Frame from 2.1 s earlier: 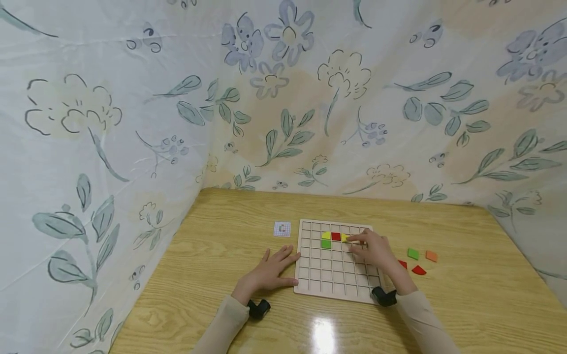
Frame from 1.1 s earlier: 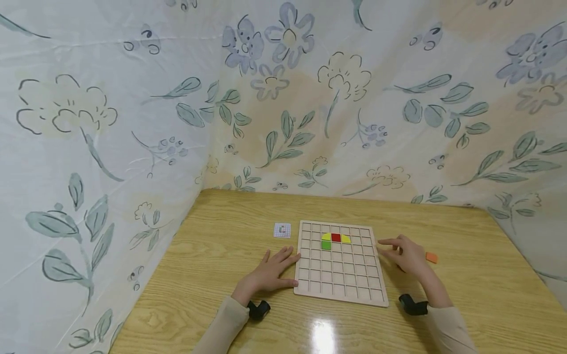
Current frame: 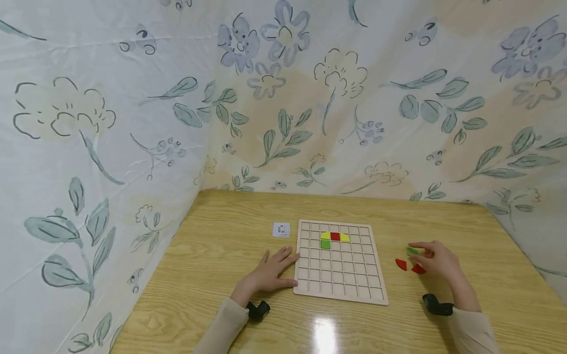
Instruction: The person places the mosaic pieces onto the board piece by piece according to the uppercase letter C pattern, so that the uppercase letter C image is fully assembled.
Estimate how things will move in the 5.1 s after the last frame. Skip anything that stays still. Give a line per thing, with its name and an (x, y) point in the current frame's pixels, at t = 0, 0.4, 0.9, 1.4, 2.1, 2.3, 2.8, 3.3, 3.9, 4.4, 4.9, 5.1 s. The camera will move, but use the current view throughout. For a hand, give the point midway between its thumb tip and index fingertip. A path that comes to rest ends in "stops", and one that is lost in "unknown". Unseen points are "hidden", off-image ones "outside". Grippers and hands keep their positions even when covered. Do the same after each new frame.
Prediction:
green square tile: (413, 252) (413, 254) (411, 253) (401, 247) (384, 248) (379, 250) (367, 251) (354, 249) (340, 249) (330, 250) stops
right hand: (413, 252) (419, 255) (419, 256) (410, 249) (391, 250) (386, 251) (374, 253) (360, 250) (346, 251) (336, 251) stops

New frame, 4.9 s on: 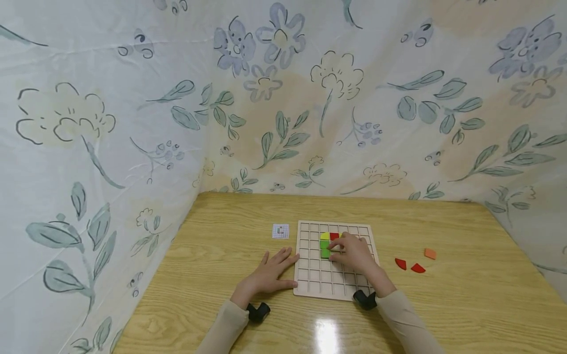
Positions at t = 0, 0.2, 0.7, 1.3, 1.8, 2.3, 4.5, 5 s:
right hand: (330, 255) (330, 255) (331, 256) (334, 257) (343, 256) (356, 257) (407, 271) (404, 271)

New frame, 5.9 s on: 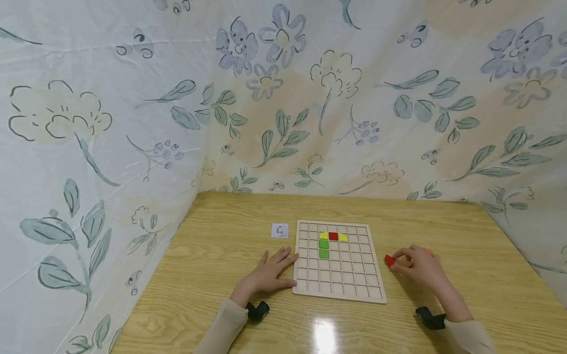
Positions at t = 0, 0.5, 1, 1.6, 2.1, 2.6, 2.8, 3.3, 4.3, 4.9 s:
red quarter-circle tile: (390, 260) (376, 258) (361, 258) (346, 259) (335, 260) (327, 262) stops
right hand: (395, 265) (381, 261) (367, 261) (351, 263) (340, 264) (331, 265) (330, 266) (329, 266) (330, 265) (337, 261)

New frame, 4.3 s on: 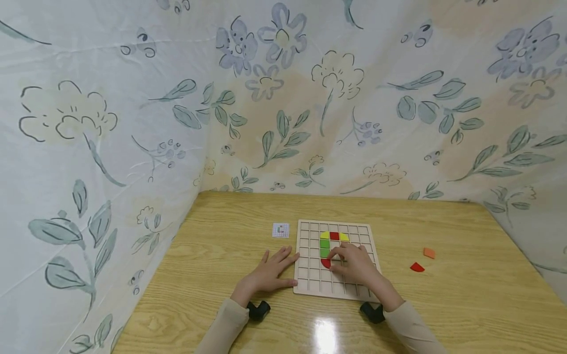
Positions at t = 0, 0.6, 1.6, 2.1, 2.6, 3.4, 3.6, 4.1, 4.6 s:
orange square tile: (429, 253) (429, 253) (429, 253) (429, 253) (429, 253) (429, 256) (428, 256) (423, 250) (412, 243)
right hand: (331, 267) (338, 263) (372, 255) (396, 251) (420, 252) (437, 257) (436, 257) (430, 253) (419, 247)

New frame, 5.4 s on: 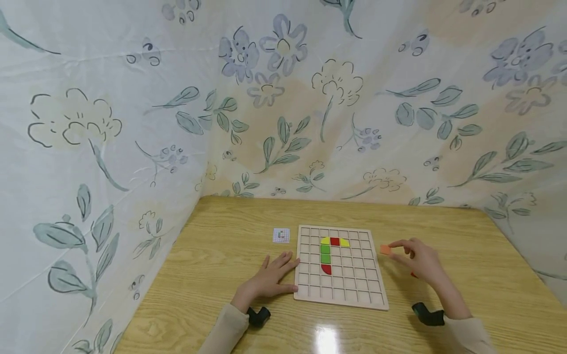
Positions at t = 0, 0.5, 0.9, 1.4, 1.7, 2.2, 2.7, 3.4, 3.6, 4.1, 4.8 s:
orange square tile: (385, 250) (370, 254) (360, 259) (349, 264) (342, 267) (338, 270) stops
right hand: (392, 252) (377, 256) (366, 261) (354, 267) (347, 269) (344, 272) (341, 273) (352, 270) (357, 269) (370, 267) (393, 270)

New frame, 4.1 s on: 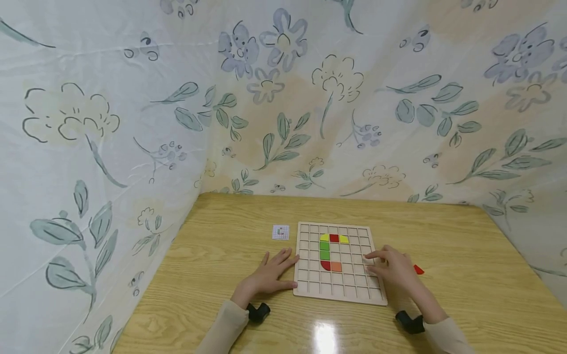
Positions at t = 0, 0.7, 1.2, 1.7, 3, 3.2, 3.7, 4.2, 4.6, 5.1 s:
red quarter-circle tile: (419, 269) (419, 269) (419, 269) (416, 270) (400, 266) (393, 265) (381, 265) (368, 264) (360, 265) (349, 267)
right hand: (369, 264) (391, 266) (406, 271) (418, 272) (403, 267) (395, 267) (382, 266) (371, 265) (361, 267) (352, 269)

